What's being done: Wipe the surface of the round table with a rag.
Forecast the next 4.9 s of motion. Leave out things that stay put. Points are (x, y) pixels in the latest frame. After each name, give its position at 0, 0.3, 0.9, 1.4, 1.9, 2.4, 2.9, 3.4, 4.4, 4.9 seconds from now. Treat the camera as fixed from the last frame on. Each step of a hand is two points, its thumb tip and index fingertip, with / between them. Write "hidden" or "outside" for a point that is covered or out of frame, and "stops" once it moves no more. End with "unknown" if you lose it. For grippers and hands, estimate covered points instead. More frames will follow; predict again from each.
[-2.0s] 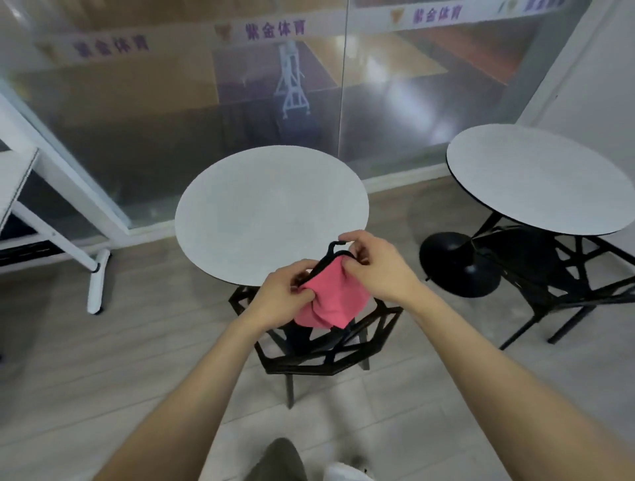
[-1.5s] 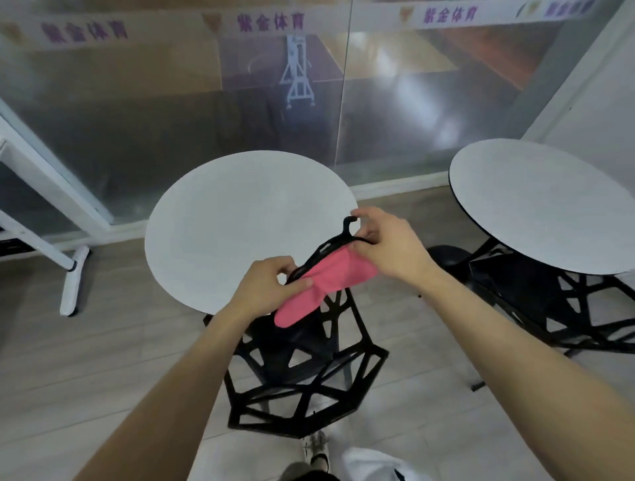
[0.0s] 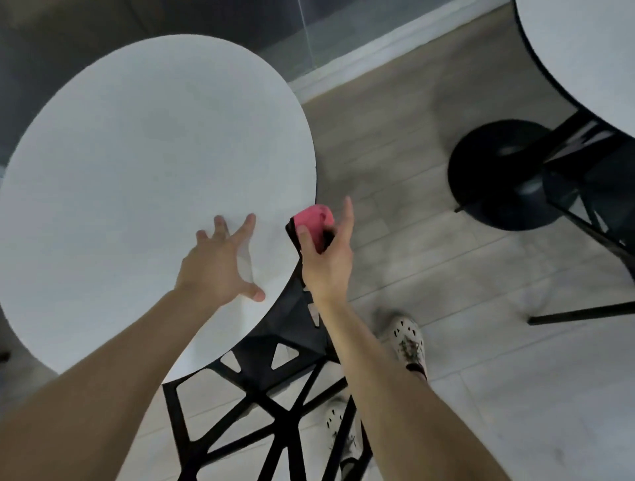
pink rag with black trim: (313, 226) (301, 224) (289, 257) (288, 270) (298, 224) (291, 119) (251, 68) (210, 50) (150, 53) (145, 46)
left hand: (266, 298)/(251, 209) (267, 299)/(255, 208) (268, 300)/(257, 208) (268, 300)/(256, 209) (268, 299)/(253, 208) (262, 158)/(199, 113) (262, 159)/(212, 113) (262, 161)/(205, 109) (121, 92)/(99, 98) (125, 93)/(103, 102)
right hand: (305, 226)/(337, 202) (293, 231)/(323, 203) (275, 264)/(299, 227) (277, 280)/(296, 243) (286, 238)/(303, 196) (286, 128)/(286, 97) (252, 73)/(243, 52) (214, 52)/(196, 34) (156, 59)/(131, 43) (155, 55)/(122, 43)

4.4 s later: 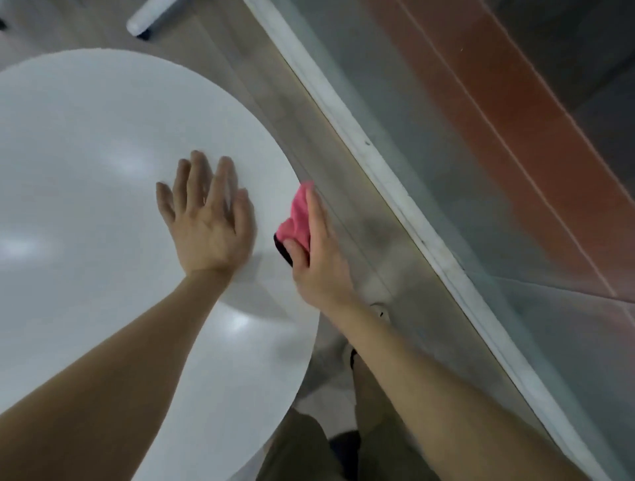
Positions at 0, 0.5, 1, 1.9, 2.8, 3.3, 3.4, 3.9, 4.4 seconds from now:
pink rag with black trim: (295, 223) (298, 219) (269, 155) (93, 70) (54, 62) outside outside outside outside
left hand: (233, 191)/(218, 160) (237, 193)/(219, 161) (240, 195)/(217, 157) (56, 119)/(21, 114) (66, 126)/(10, 133) (73, 126)/(17, 134) (71, 125)/(17, 134) (78, 124)/(26, 134) outside
right hand: (285, 237)/(310, 184) (289, 237)/(297, 180) (261, 166)/(268, 121) (96, 81)/(64, 39) (59, 74)/(22, 58) outside outside outside outside

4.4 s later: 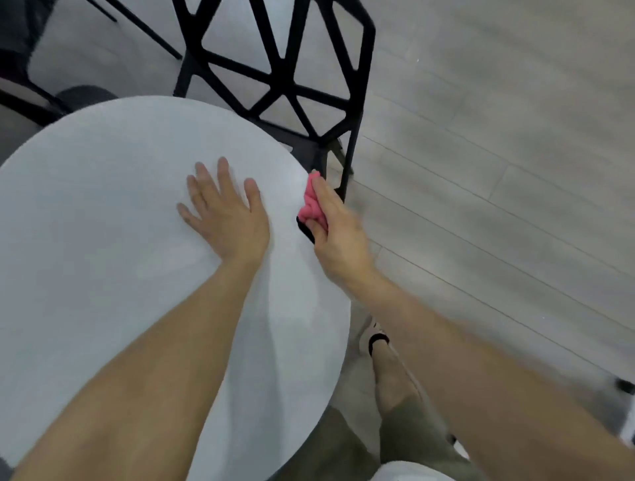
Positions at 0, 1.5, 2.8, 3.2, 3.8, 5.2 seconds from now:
pink rag with black trim: (312, 204) (229, 119) (121, 114) (262, 147) (301, 360) outside
left hand: (244, 184)/(218, 164) (249, 187)/(220, 165) (247, 191)/(219, 168) (247, 190)/(224, 172) (286, 433)/(280, 425) outside
right hand: (311, 222)/(315, 175) (240, 135)/(207, 101) (122, 123)/(91, 100) (266, 162)/(245, 118) (328, 383)/(292, 389) outside

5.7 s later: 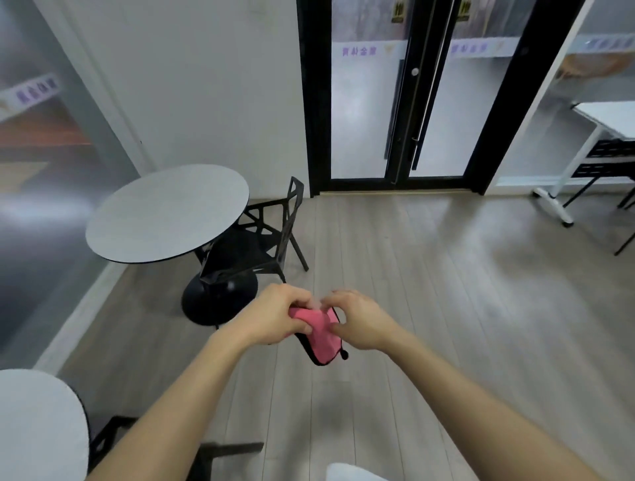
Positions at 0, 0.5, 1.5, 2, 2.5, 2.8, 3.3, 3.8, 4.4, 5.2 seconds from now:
pink rag with black trim: (319, 332) (315, 250) (156, 205) (123, 185) (133, 187) (121, 193) (108, 224) (127, 206) (122, 218) (157, 184)
left hand: (308, 332)/(313, 322) (300, 249)/(303, 241) (145, 209)/(149, 206) (110, 189)/(116, 182) (124, 188)/(129, 185) (119, 190)/(125, 189) (105, 203)/(103, 201) (145, 185)/(144, 185) (141, 179)/(142, 177) (169, 173)/(179, 175)
right hand: (336, 324)/(324, 314) (319, 261)/(327, 251) (169, 193)/(168, 192) (157, 186)/(159, 187) (139, 187)/(143, 189) (123, 196)/(129, 197) (112, 220)/(113, 225) (119, 210)/(131, 206) (118, 215)/(128, 223) (164, 177)/(167, 183)

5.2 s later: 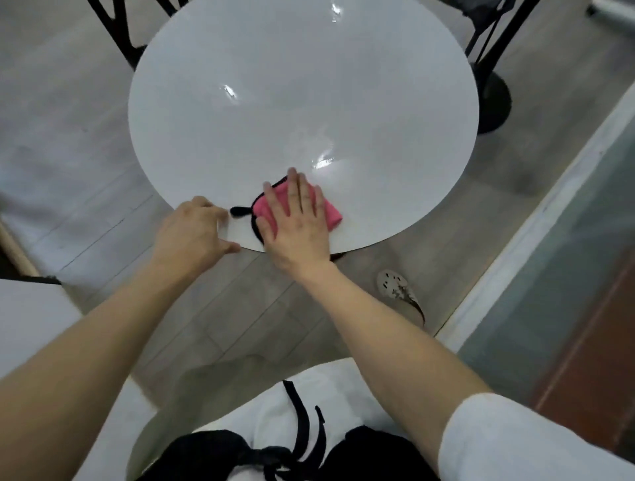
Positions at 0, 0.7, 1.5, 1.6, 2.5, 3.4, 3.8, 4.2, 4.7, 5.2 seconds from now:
pink rag with black trim: (293, 210) (313, 216) (395, 158) (327, 184) (291, 109) (250, 128) (237, 185) (218, 205) (196, 207) (164, 176)
left hand: (242, 247)/(226, 214) (247, 242)/(223, 220) (247, 244)/(224, 215) (248, 245)/(225, 212) (232, 233)/(170, 181) (234, 233)/(172, 183) (233, 228)/(180, 223) (221, 247)/(221, 259) (226, 235)/(224, 260) (210, 263)/(212, 285)
right hand: (262, 217)/(272, 184) (286, 230)/(291, 198) (361, 154)/(385, 127) (293, 199)/(304, 161) (258, 115)/(270, 85) (237, 149)/(219, 119) (239, 207)/(204, 196) (229, 236)/(188, 224) (217, 229)/(178, 237) (160, 206)/(134, 192)

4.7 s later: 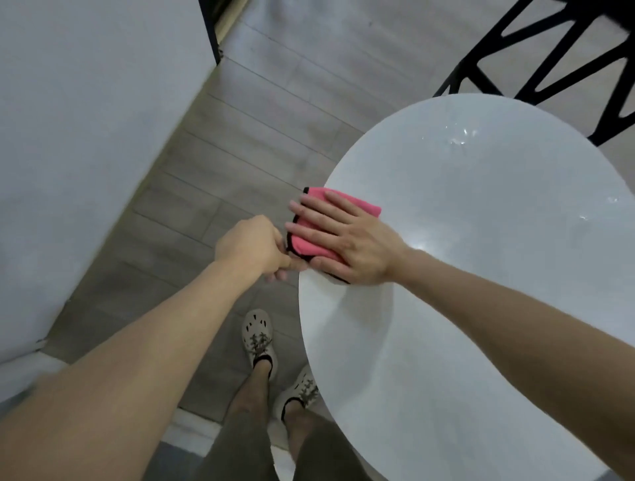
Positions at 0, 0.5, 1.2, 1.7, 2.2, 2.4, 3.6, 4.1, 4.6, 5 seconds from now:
pink rag with black trim: (327, 226) (349, 176) (417, 123) (355, 200) (512, 140) (426, 119) (544, 171) (553, 202) (527, 236) (389, 223)
left hand: (308, 264)/(281, 272) (273, 256)/(251, 269) (295, 225)/(284, 226) (318, 216)/(311, 187) (352, 193)/(383, 118) (352, 190)/(384, 112) (354, 193)/(383, 117) (351, 189)/(384, 114) (352, 191)/(385, 115) (355, 175)/(387, 109)
right hand: (310, 256)/(289, 220) (316, 185)/(322, 150) (387, 117)/(399, 86) (333, 222)/(323, 181) (480, 129)/(501, 107) (392, 125)/(399, 90) (513, 146)/(546, 140) (534, 178)/(567, 175) (502, 212)/(531, 200) (356, 221)/(377, 189)

